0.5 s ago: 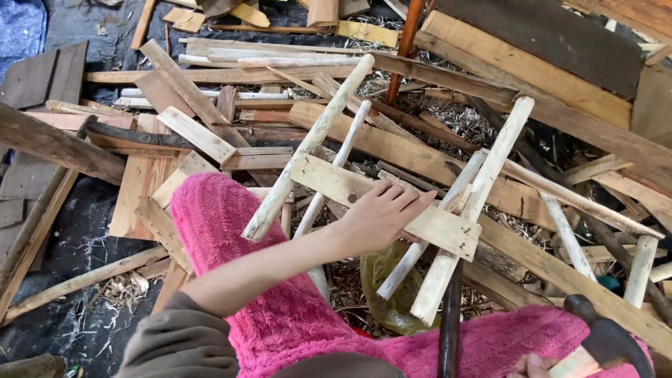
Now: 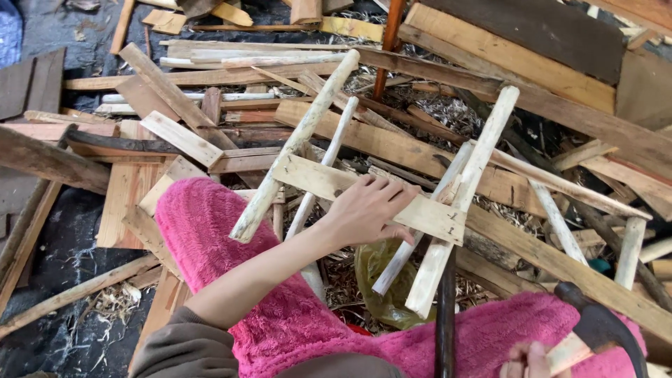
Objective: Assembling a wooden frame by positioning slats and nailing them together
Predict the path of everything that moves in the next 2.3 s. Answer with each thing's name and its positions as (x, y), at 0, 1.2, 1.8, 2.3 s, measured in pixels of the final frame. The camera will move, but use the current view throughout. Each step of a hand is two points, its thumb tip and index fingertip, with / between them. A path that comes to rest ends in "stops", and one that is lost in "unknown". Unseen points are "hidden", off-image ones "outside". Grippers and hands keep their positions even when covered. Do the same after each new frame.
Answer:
claw hammer with wooden handle: (583, 338) (533, 277) (512, 250) (534, 221)
left hand: (414, 242)/(416, 181) (425, 229)/(424, 177) stops
right hand: (537, 349)/(526, 352) (521, 311)/(527, 276) (506, 287)/(515, 243) (531, 263)/(537, 214)

